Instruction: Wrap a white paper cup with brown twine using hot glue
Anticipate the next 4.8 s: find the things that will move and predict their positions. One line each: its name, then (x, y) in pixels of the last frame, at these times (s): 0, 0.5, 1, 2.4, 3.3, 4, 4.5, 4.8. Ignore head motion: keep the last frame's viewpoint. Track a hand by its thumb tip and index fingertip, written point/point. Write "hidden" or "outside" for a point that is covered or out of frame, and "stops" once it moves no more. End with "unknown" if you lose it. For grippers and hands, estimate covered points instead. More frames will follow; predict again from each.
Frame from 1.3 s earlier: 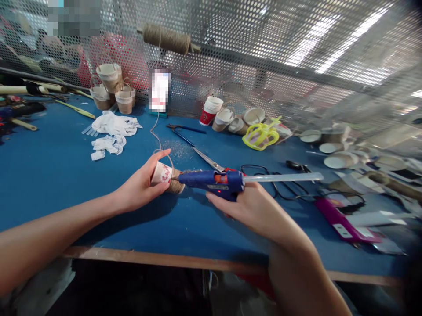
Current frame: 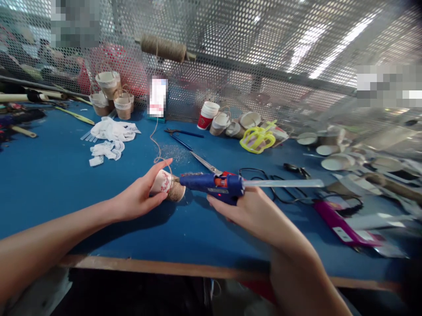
twine-wrapped white paper cup: (169, 186) (168, 184) (169, 186) (169, 185) (174, 189) (169, 181) (173, 189) (174, 196)
blue hot glue gun: (218, 184) (217, 190) (219, 186) (223, 191) (226, 180) (229, 148) (228, 161) (228, 161)
brown twine strand: (158, 149) (158, 149) (158, 149) (158, 149) (158, 149) (158, 149) (158, 149) (165, 158)
left hand: (166, 192)/(171, 160) (165, 191)/(172, 159) (167, 193)/(171, 160) (165, 193)/(173, 160) (167, 199)/(178, 166) (166, 190)/(169, 155) (168, 196)/(173, 159) (170, 204)/(176, 165)
right hand: (211, 195)/(223, 205) (211, 199)/(213, 204) (212, 196)/(214, 204) (215, 201)/(219, 207) (213, 194)/(229, 206) (222, 149)/(222, 157) (189, 165)/(184, 167) (178, 183)/(178, 186)

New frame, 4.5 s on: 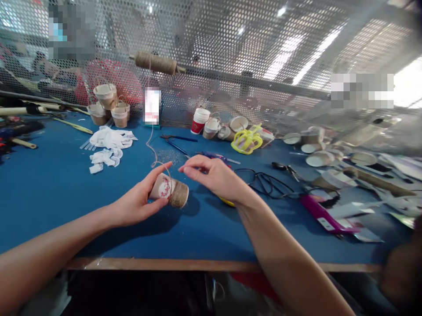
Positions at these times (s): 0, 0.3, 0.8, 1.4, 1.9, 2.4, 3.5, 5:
twine-wrapped white paper cup: (171, 190) (172, 197) (174, 198) (175, 197) (174, 196) (168, 196) (168, 196) (163, 186)
brown twine strand: (155, 154) (161, 162) (169, 165) (167, 165) (168, 163) (168, 160) (162, 162) (158, 154)
left hand: (166, 197)/(169, 163) (168, 204)/(172, 169) (169, 206)/(174, 168) (169, 207)/(176, 170) (170, 209)/(175, 170) (169, 197)/(171, 171) (170, 200)/(172, 168) (162, 186)/(163, 162)
right hand: (184, 168)/(180, 170) (174, 185)/(175, 187) (180, 179)/(182, 182) (179, 179)/(180, 182) (182, 176)/(184, 182) (177, 184)/(178, 187) (175, 185)/(176, 187) unknown

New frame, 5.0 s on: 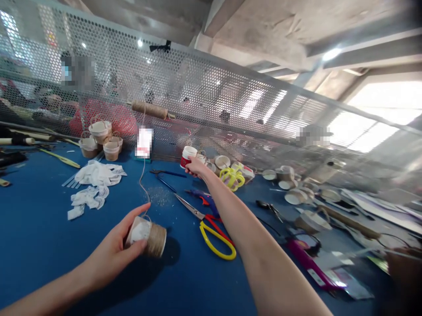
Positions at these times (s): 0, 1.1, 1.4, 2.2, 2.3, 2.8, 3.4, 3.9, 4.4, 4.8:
twine-wrapped white paper cup: (146, 236) (150, 242) (149, 242) (150, 248) (150, 249) (152, 246) (150, 239) (147, 232) stops
blue hot glue gun: (206, 199) (203, 197) (203, 196) (201, 215) (201, 215) (199, 199) (206, 185) (201, 229) (197, 238) (197, 240)
brown twine strand: (146, 192) (146, 192) (146, 192) (145, 204) (147, 204) (143, 197) stops
left hand: (144, 237)/(148, 206) (147, 248)/(155, 227) (146, 251)/(156, 217) (150, 255)/(155, 219) (151, 256)/(155, 222) (150, 254)/(153, 230) (146, 249)/(151, 223) (145, 238)/(147, 215) stops

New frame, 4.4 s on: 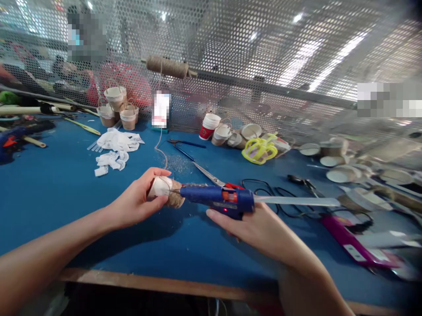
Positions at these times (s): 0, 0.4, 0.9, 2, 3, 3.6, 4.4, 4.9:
blue hot glue gun: (224, 198) (225, 200) (224, 204) (226, 201) (228, 205) (232, 199) (232, 203) (229, 210)
right hand: (207, 210)/(206, 208) (208, 210)/(207, 206) (209, 212)/(209, 209) (210, 210)/(209, 207) (212, 213)/(214, 214) (213, 209)/(211, 206) (215, 211)/(214, 208) (213, 217)/(216, 222)

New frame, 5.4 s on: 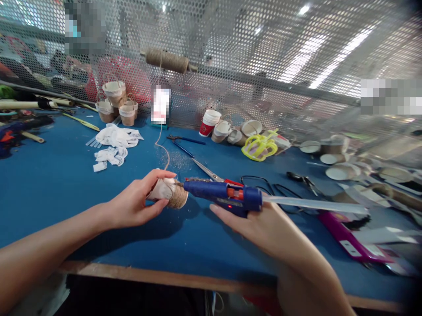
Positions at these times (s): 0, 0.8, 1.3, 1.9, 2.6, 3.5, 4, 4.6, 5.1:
twine-wrapped white paper cup: (169, 192) (170, 194) (169, 191) (168, 191) (171, 196) (171, 198) (176, 208) (178, 214) (179, 214)
blue hot glue gun: (230, 195) (230, 194) (230, 198) (228, 199) (224, 189) (222, 166) (230, 173) stops
brown twine strand: (166, 154) (166, 154) (166, 154) (166, 154) (166, 154) (166, 154) (187, 157) (204, 161) (198, 162)
left hand: (165, 200)/(174, 177) (165, 202)/(174, 179) (166, 199)/(172, 176) (166, 198)/(173, 176) (165, 203)/(177, 180) (167, 209)/(180, 186) (168, 220)/(185, 193) (172, 222)/(182, 182) (170, 223)/(183, 185)
right hand: (212, 204)/(212, 204) (213, 202)/(215, 207) (212, 207)/(213, 208) (212, 207)/(215, 211) (209, 200)/(218, 208) (219, 161)/(220, 163) (182, 168)/(182, 175) (201, 161)/(200, 170) (193, 166)/(192, 173)

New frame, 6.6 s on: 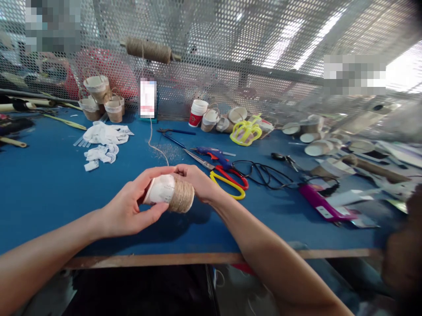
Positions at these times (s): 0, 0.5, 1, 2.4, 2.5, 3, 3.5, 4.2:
twine-wrapped white paper cup: (171, 192) (165, 174) (161, 177) (163, 180) (165, 181) (164, 177) stops
blue hot glue gun: (219, 158) (219, 158) (219, 158) (215, 154) (215, 154) (216, 136) (227, 158) (212, 176)
brown twine strand: (163, 155) (156, 142) stops
left hand: (164, 203)/(173, 170) (163, 188)/(162, 156) (162, 183)/(162, 158) (159, 175)/(163, 163) (160, 177)/(164, 163) (160, 179)/(162, 161) (159, 179)/(161, 167) (159, 178)/(160, 165)
right hand: (166, 172)/(170, 177) (174, 177)/(170, 166) (169, 189)/(169, 167) (215, 150)/(218, 150) (214, 153)/(216, 151) (208, 151)/(215, 152) (204, 171)/(209, 176) (200, 184)/(200, 188)

